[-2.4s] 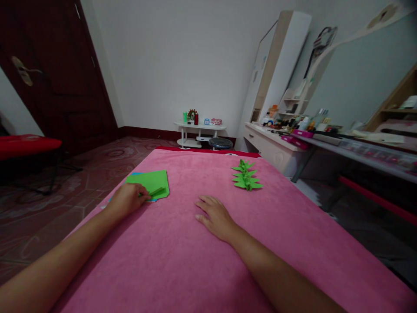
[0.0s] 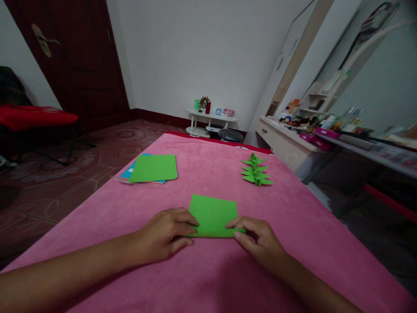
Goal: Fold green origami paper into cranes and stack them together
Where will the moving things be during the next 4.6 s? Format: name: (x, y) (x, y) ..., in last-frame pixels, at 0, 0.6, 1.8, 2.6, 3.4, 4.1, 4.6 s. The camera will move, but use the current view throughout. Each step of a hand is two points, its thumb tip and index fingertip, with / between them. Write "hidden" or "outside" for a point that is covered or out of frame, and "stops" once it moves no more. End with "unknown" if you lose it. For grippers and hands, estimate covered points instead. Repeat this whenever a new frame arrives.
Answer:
green origami paper sheet: (213, 217) (214, 210) (215, 202) stops
left hand: (193, 244)/(199, 240) (196, 207)/(192, 200) (203, 200)/(197, 196) (202, 198)/(197, 197) (200, 197)/(195, 188) (200, 196)/(195, 193) (200, 196)/(194, 195)
right hand: (236, 232)/(232, 237) (232, 208)/(236, 211) (231, 198)/(234, 202) (233, 196)/(234, 200) stops

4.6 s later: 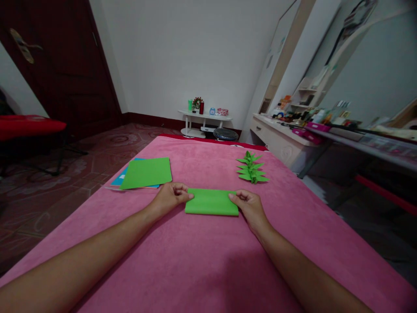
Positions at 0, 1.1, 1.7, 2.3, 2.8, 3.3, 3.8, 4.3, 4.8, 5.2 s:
left hand: (195, 198)/(189, 197) (194, 194)/(189, 198) (190, 196)/(190, 198) (199, 204)/(208, 208) (204, 208)/(208, 204) (204, 209)/(207, 203) (199, 205)/(206, 204) (205, 213)/(204, 204) (197, 217)/(204, 208) (198, 188)/(197, 194)
right hand: (229, 195)/(232, 200) (232, 193)/(231, 196) (229, 196)/(227, 203) (228, 198)/(228, 205) (227, 199)/(228, 205) (186, 223)/(195, 189) (168, 248)/(194, 203) (203, 246)/(212, 216) (231, 221)/(221, 217) (227, 193)/(227, 199)

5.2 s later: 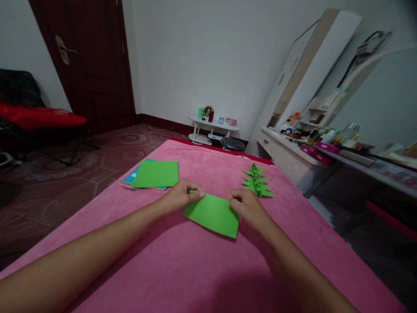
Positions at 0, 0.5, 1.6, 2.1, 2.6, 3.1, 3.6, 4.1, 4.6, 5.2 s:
green origami paper sheet: (213, 214) (217, 215) (207, 195) (208, 195) (208, 194) (208, 193) (209, 192) (208, 189) (207, 187) (218, 209)
left hand: (206, 195)/(203, 201) (207, 195)/(202, 196) (206, 198)/(205, 202) (208, 204)/(205, 209) (208, 204)/(206, 208) (208, 205)/(206, 208) (208, 206)/(204, 208) (210, 207)/(206, 207) (211, 212)/(205, 212) (209, 236)/(204, 233)
right hand: (232, 204)/(232, 210) (222, 203)/(225, 206) (220, 202)/(223, 213) (219, 202)/(223, 212) (219, 204)/(221, 210) (219, 204)/(222, 210) (218, 205)/(221, 210) (217, 203)/(220, 210) (217, 202)/(218, 207) (225, 196)/(222, 193)

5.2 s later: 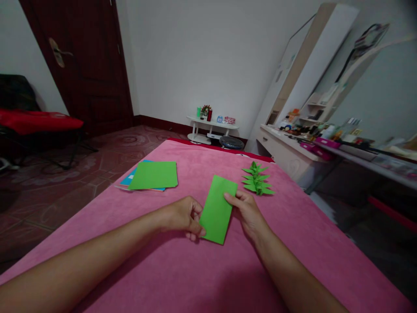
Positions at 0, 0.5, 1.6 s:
green origami paper sheet: (218, 209) (217, 189) (211, 210)
left hand: (209, 237)/(204, 234) (195, 180)/(193, 182) (192, 199)/(192, 200)
right hand: (225, 195)/(221, 192) (235, 193)/(233, 189) (230, 203)/(230, 208)

